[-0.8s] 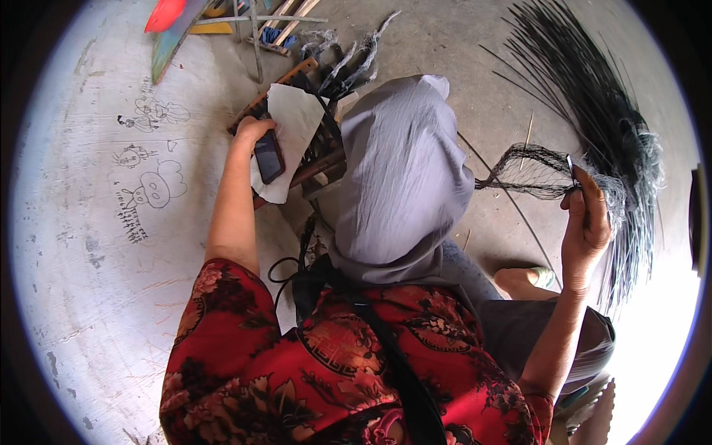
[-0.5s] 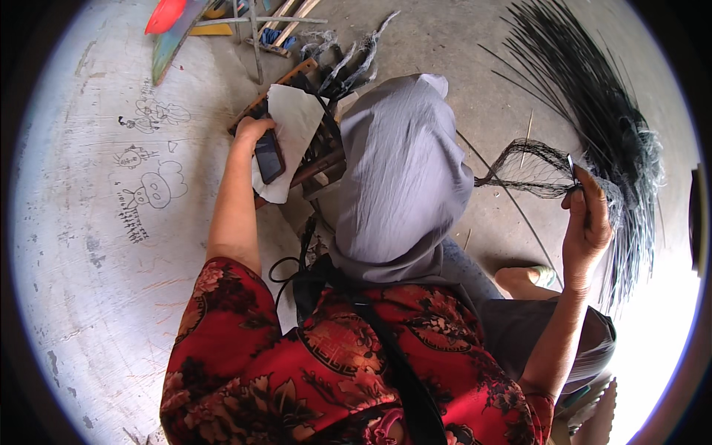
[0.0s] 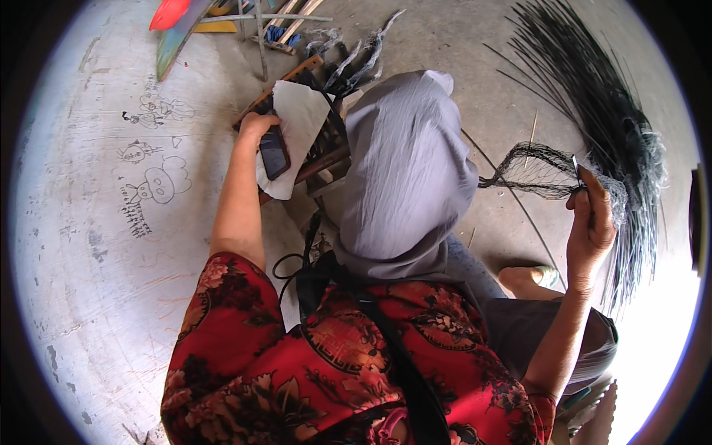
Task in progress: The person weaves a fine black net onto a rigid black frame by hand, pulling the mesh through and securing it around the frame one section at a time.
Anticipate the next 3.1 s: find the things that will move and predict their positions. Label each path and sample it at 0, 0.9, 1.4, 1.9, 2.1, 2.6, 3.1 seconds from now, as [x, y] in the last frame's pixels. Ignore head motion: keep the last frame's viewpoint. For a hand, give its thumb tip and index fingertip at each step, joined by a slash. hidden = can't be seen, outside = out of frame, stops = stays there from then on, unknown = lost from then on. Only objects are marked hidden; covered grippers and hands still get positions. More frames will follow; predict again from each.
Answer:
black smartphone: [273, 150] [268, 154] [284, 141] [279, 141] stops
fine black mesh net: [550, 171] [546, 168] [548, 180] [558, 172] [562, 172] [515, 120] [527, 127]
small metal blade tool: [576, 167] [572, 163] [577, 178] [580, 168] [577, 163] [582, 133] [551, 112]
left hand: [268, 120]/[263, 125] [266, 120]/[260, 123] [268, 122]/[266, 123] [423, 90]/[417, 45] [543, 158]/[530, 143] [455, 89]/[450, 82] [498, 129]/[504, 136]
right hand: [573, 189]/[574, 164] [568, 183]/[569, 160] [573, 199]/[574, 175] [578, 185]/[579, 166] [574, 182]/[576, 163] [572, 154]/[573, 135] [549, 133]/[547, 109]

